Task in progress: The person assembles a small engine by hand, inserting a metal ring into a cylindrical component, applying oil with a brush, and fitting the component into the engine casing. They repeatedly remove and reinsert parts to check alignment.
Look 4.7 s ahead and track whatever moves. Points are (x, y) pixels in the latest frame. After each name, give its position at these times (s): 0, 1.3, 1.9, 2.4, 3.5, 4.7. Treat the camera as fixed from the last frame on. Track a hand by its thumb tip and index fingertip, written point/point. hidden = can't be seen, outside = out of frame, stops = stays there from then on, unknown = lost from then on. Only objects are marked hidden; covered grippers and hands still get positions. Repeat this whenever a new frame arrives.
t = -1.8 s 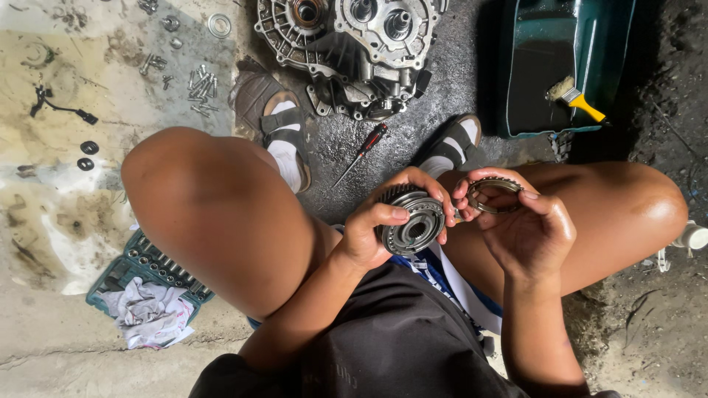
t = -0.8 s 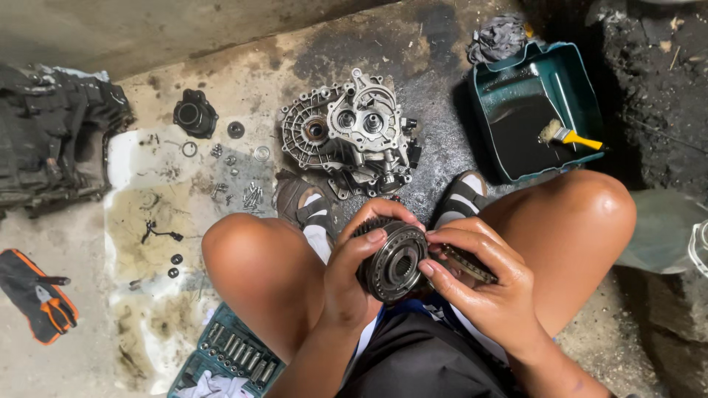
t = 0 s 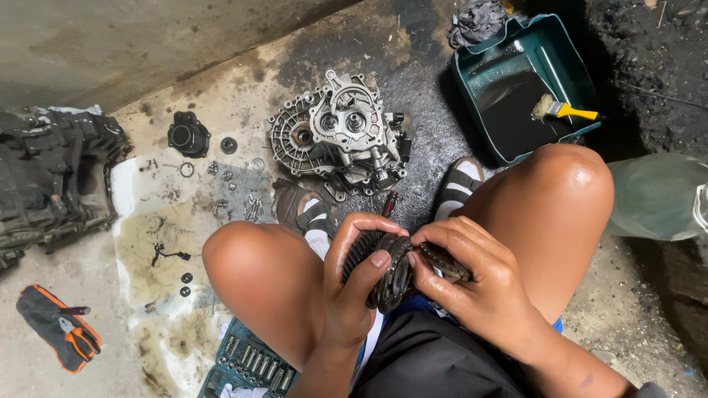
cylindrical steel gear and synchronizer hub: (379, 269) (358, 255) (339, 264) (370, 274) (424, 307) (431, 249)
toothed metal synchronizer ring: (445, 262) hidden (347, 129) (451, 252) (518, 255) (521, 212)
left hand: (381, 256)/(391, 230) (337, 239)/(361, 225) (317, 245)/(349, 239) (342, 242)/(383, 233) (397, 263)/(450, 274) (390, 234)/(408, 208)
right hand: (414, 264)/(418, 238) (360, 103)/(361, 103) (333, 146)/(328, 136) (415, 252)/(404, 243) (480, 259)/(478, 249) (483, 213)/(475, 197)

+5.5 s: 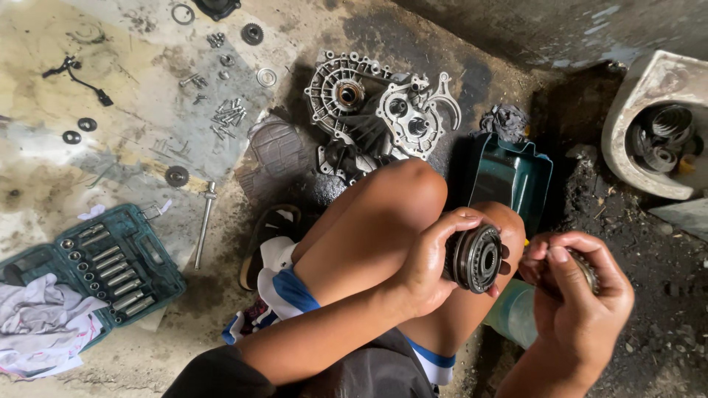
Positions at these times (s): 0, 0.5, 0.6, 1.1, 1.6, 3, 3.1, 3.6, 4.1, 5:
cylindrical steel gear and synchronizer hub: (475, 258) (482, 251) (481, 252) (481, 255) (464, 259) (447, 302) (447, 302) (447, 306) stops
toothed metal synchronizer ring: (580, 271) (598, 276) (584, 276) (515, 276) (557, 272) (556, 318) (555, 321) (561, 331) (553, 345) (553, 360)
left hand: (469, 218)/(492, 227) (476, 206)/(508, 235) (476, 207)/(506, 235) (479, 209)/(499, 221) (468, 216)/(492, 239) (450, 262)/(480, 294) (450, 262)/(482, 294) (449, 265)/(480, 300) (449, 273)/(480, 308) (454, 267)/(484, 294)
right hand: (559, 250)/(553, 245) (572, 255)/(557, 258) (561, 261)/(544, 250) (476, 296)/(500, 217) (522, 266)/(511, 246) (510, 304)/(508, 298) (507, 302)/(505, 294) (513, 309)/(509, 293) (498, 322)/(501, 305) (502, 316)/(516, 304)

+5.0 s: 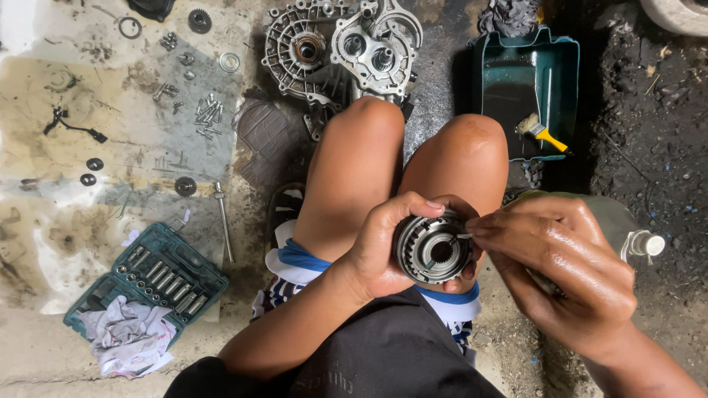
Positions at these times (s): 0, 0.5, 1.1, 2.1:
toothed metal synchronizer ring: (544, 283) (492, 278) (491, 278) (470, 278)
left hand: (431, 203)/(473, 223) (432, 209)/(460, 207) (435, 215)/(459, 208) (431, 216)/(452, 209)
right hand: (484, 244)/(490, 230) (459, 244)/(467, 234) (455, 243)/(465, 236) (451, 244)/(458, 238)

